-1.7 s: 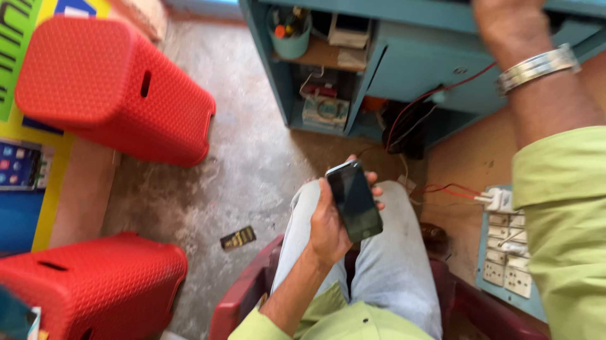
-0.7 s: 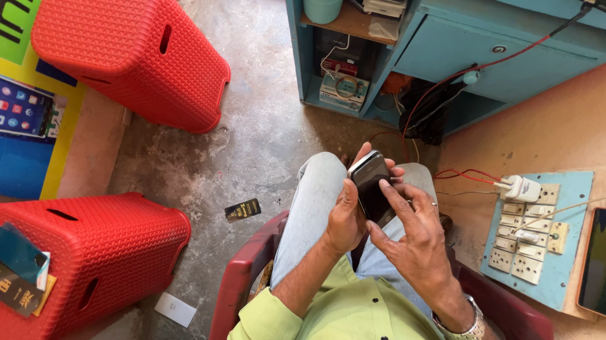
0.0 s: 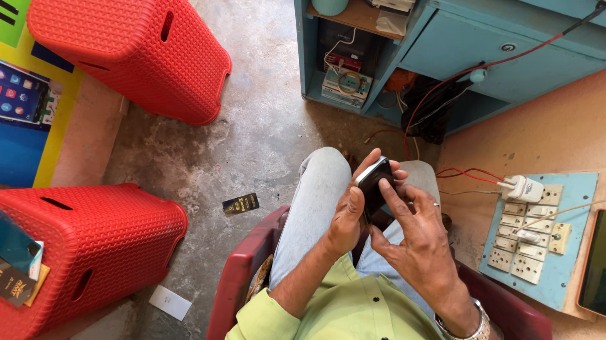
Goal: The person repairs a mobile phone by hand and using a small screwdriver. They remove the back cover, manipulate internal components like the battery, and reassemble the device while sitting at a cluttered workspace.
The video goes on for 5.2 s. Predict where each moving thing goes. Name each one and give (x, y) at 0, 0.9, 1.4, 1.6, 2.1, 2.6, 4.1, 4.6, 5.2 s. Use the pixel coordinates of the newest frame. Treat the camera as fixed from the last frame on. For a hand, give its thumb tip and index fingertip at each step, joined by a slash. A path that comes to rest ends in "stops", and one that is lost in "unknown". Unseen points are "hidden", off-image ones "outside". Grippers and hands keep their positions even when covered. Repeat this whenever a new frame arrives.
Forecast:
black smartphone with silver edges: (377, 192) (373, 198) (371, 203) (376, 224) (378, 235) (379, 236) (354, 212) (359, 222) (360, 227)
left hand: (353, 191)/(376, 152) (359, 190)/(378, 157) (356, 190)/(377, 166) (364, 200)/(379, 194) (371, 211)/(374, 210) (371, 210)/(375, 197) (337, 185)/(341, 169) (336, 193)/(337, 182) (339, 200)/(340, 190)
right hand: (372, 232)/(382, 182) (361, 239)/(378, 188) (362, 241)/(377, 191) (392, 205)/(396, 183) (399, 216)/(397, 202) (399, 214)/(397, 202) (391, 250)/(381, 239) (398, 247)/(389, 229) (398, 244)/(391, 231)

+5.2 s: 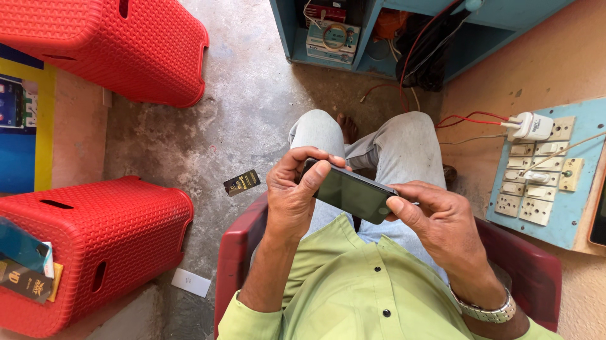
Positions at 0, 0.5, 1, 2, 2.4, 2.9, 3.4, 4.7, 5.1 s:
black smartphone with silver edges: (349, 192) (357, 211) (367, 236) (382, 266) (382, 267) (384, 269) (375, 267) stops
left hand: (323, 166)/(323, 156) (342, 200)/(345, 187) (363, 228)/(364, 216) (374, 262)/(376, 250) (374, 261)/(377, 250) (375, 266)/(378, 254) (360, 267)/(363, 251) (363, 269)/(368, 261) (366, 275)/(367, 262)
right hand: (391, 204)/(383, 191) (396, 207)/(388, 199) (403, 232)/(393, 218) (408, 260)/(408, 251) (407, 263)/(408, 254) (410, 266)/(399, 252) (409, 261)/(398, 253) (402, 270)/(396, 259) (400, 273)/(399, 260)

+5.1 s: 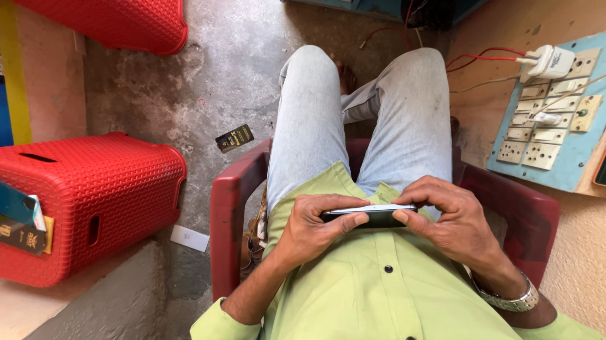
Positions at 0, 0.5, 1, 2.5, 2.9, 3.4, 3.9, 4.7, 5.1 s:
black smartphone with silver edges: (369, 215) (374, 221) (374, 222) (369, 221) (372, 226) (374, 227) (381, 226) (362, 197) (366, 190)
left hand: (362, 219)/(364, 206) (365, 220)/(371, 210) (367, 222)/(372, 212) (349, 214)/(351, 208) (371, 222)/(371, 211) (372, 224)/(374, 213) (377, 224)/(378, 214) (355, 176)/(367, 176) (345, 173)/(361, 165)
right hand: (397, 216)/(397, 203) (385, 219)/(382, 210) (380, 221)/(381, 212) (405, 217)/(395, 208) (402, 224)/(391, 210) (409, 225)/(395, 215) (406, 220)/(394, 215) (407, 204)/(393, 183) (401, 183)/(393, 165)

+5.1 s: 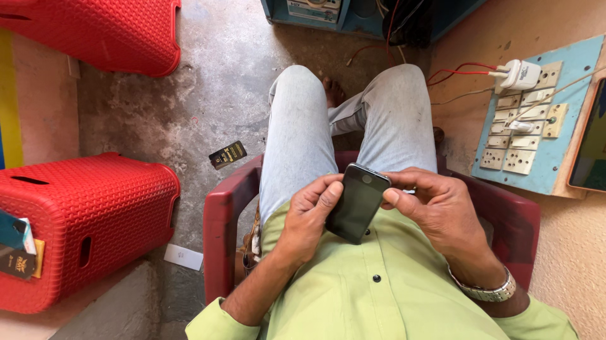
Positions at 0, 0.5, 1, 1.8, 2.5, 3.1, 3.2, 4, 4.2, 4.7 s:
black smartphone with silver edges: (357, 203) (358, 209) (359, 215) (352, 208) (354, 207) (349, 206) (346, 207) (368, 204) stops
left hand: (336, 187)/(351, 179) (341, 199)/(354, 187) (342, 204)/(359, 195) (347, 191)/(343, 161) (367, 221)/(345, 160) (349, 195)/(333, 165) (343, 185)/(333, 168) (351, 195)/(360, 192) (352, 194)/(358, 191) (353, 187)/(356, 183)
right hand: (389, 195)/(381, 178) (382, 209)/(378, 187) (385, 211)/(375, 194) (369, 209)/(358, 176) (370, 205)/(360, 176) (363, 210)/(355, 191) (359, 212)/(354, 190) (369, 202)/(365, 191) stops

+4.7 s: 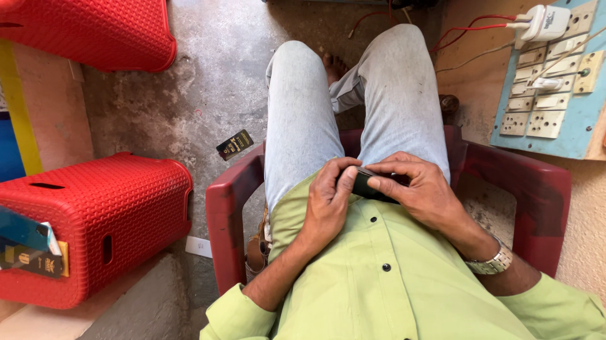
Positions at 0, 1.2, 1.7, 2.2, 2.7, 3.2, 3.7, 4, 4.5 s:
black smartphone with silver edges: (371, 184) (371, 187) (368, 184) (368, 184) (370, 172) (365, 175) (363, 178) stops
left hand: (351, 169)/(355, 164) (346, 173)/(360, 163) (348, 169)/(358, 165) (346, 170)/(356, 161) (353, 133)/(350, 126) (366, 137)/(357, 130) (367, 141)/(356, 131) stops
right hand: (373, 184)/(368, 169) (382, 186)/(370, 178) (383, 180)/(372, 174) (385, 178)/(372, 173) (385, 176)/(366, 165) (385, 183)/(357, 162) (382, 186)/(355, 167) (380, 191)/(354, 166) (381, 193)/(356, 167)

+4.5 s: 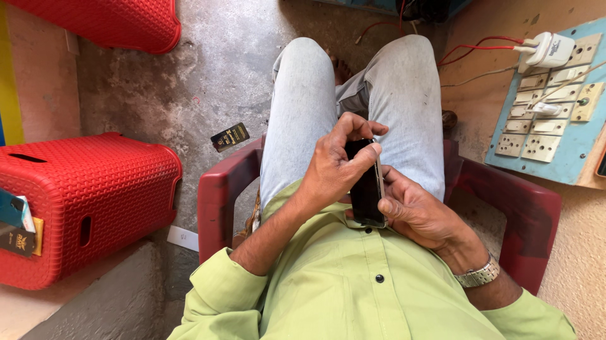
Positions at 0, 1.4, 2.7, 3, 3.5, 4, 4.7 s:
black smartphone with silver edges: (365, 184) (365, 165) (361, 183) (363, 184) (356, 178) (355, 184) (353, 188)
left hand: (374, 147)/(364, 138) (375, 192)/(354, 143) (362, 204)/(374, 168) (365, 205)/(383, 167) (375, 211)/(327, 137) (371, 211)/(331, 133) (358, 209)/(350, 137)
right hand: (384, 199)/(358, 171) (370, 205)/(365, 158) (386, 185)/(376, 169) (387, 182)/(377, 172) (394, 181)/(384, 174) (383, 198)/(372, 185) (373, 198)/(361, 182)

